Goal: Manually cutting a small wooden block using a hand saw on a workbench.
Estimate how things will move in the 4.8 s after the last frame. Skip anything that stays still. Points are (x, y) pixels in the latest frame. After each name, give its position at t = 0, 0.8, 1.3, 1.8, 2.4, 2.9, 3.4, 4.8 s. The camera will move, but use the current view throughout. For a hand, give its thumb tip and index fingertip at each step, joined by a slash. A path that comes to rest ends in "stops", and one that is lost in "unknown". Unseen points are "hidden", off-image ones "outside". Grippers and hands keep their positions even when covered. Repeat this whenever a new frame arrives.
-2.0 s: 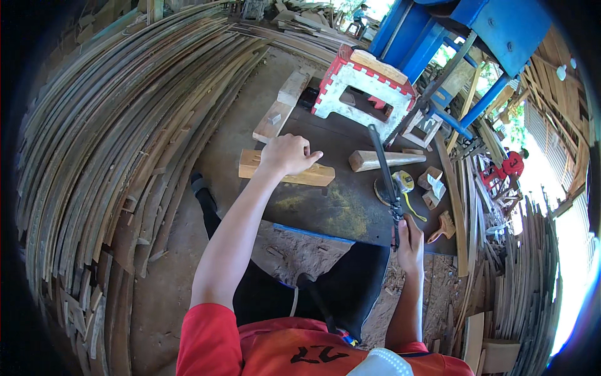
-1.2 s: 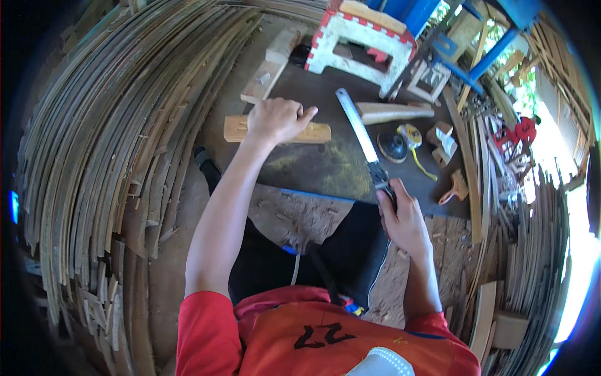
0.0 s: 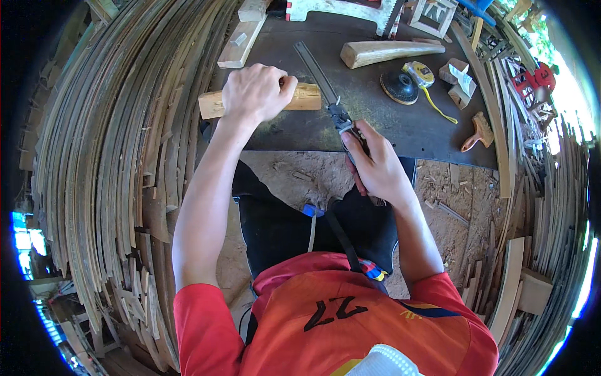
golden-brown wooden block: (260, 100) (258, 96) (260, 93) (261, 90) stops
folding hand saw: (340, 119) (338, 126) (341, 139) (340, 133) (340, 133) (344, 132) (347, 136) (349, 144)
left hand: (289, 79)/(282, 83) (285, 78)/(280, 79) (285, 75)/(277, 82) (294, 73)/(284, 79) (292, 74)/(285, 77) (297, 76)/(290, 81) (296, 71)/(290, 78) (315, 109)/(285, 81)
right hand: (346, 140)/(352, 145) (342, 152)/(349, 149) (343, 161)/(345, 170) (345, 155)/(344, 165) (343, 152)/(343, 161) (345, 153)/(342, 159) (352, 158)/(348, 166) (353, 161)/(350, 170)

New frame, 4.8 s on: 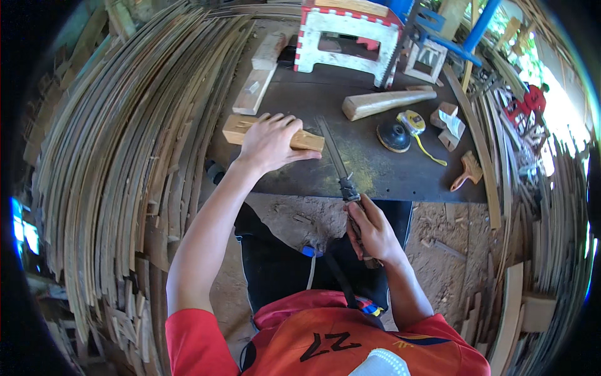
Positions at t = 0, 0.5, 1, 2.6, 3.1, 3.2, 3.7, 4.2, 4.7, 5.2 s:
folding hand saw: (348, 190) (341, 196) (337, 177) (345, 183) (345, 186) (346, 182) (338, 179) (336, 175) (343, 190) (347, 192)
left hand: (319, 158)/(293, 131) (311, 161)/(292, 136) (307, 164)/(291, 135) (320, 169)/(299, 136) (322, 173)/(301, 138) (321, 169)/(299, 134) (317, 171)/(294, 140) (312, 166)/(290, 137) (314, 171)/(295, 140) (314, 166)/(296, 136)
right hand: (352, 205)/(349, 213) (343, 209)/(343, 220) (341, 192)/(336, 209) (350, 196)/(344, 210) (351, 199)/(344, 213) (350, 195)/(344, 210) (343, 194)/(338, 208) (338, 189)/(334, 202) (343, 200)/(339, 213) (348, 204)/(344, 220)

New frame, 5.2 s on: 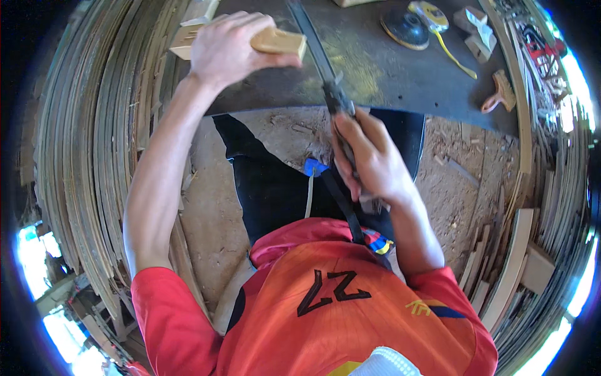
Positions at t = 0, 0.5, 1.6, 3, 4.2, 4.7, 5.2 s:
golden-brown wooden block: (240, 41) (243, 44) (245, 45) (182, 131) (198, 225) (184, 117) (187, 96)
folding hand saw: (336, 99) (320, 68) (347, 106) (396, 143) (322, 172) (392, 123) (438, 124)
left hand: (291, 67)/(263, 35) (292, 72)/(267, 36) (294, 79)/(273, 42) (210, 207)/(180, 85) (191, 280)/(208, 199) (234, 149)/(176, 99) (212, 94)/(177, 83)
right hand: (339, 116)/(334, 138) (327, 91)/(326, 119) (347, 124)/(343, 150) (400, 163)/(394, 173) (331, 206)/(336, 197) (397, 161)/(406, 158) (446, 148)/(438, 159)

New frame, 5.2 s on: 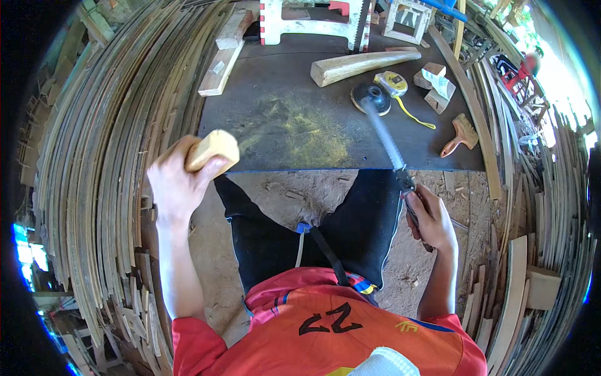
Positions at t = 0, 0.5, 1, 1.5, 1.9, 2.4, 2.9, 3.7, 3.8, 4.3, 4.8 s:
golden-brown wooden block: (208, 153) (250, 142) (252, 152) (262, 140) (261, 138) (242, 126) (271, 119) (274, 126) (275, 124) (278, 130) (269, 132)
folding hand saw: (402, 176) (369, 167) (342, 175) (377, 181) (363, 175) (361, 176) (369, 154) (347, 174) (347, 171) (330, 196) (331, 209)
left hand: (229, 154)/(202, 141) (301, 154)/(273, 127) (288, 165)/(283, 130) (253, 153)/(224, 114) (222, 162)/(207, 131) (215, 150)/(204, 97) (292, 150)/(268, 85) (300, 177)/(294, 153) (291, 164)/(285, 141) (256, 68)/(251, 81) (255, 73)/(243, 82)
right hand: (410, 194)/(406, 205) (370, 191)/(376, 192) (348, 201)/(355, 200) (375, 204)/(381, 211) (364, 200)/(368, 206) (363, 200)/(367, 206) (367, 187)/(372, 187) (348, 201)/(352, 191) (345, 202)/(352, 187) (325, 237)/(340, 205) (340, 236)/(346, 224)

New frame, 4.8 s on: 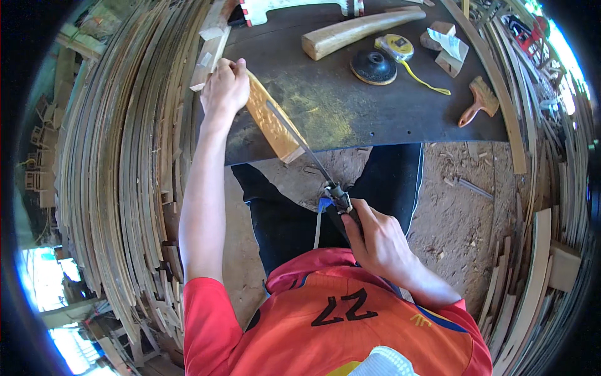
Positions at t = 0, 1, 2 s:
golden-brown wooden block: (268, 115) (277, 113) (282, 111)
left hand: (241, 58)/(231, 70) (249, 47)/(245, 57) (258, 44)/(250, 64)
right hand: (347, 222)/(353, 208) (343, 225)/(357, 224) (347, 218)/(357, 215)

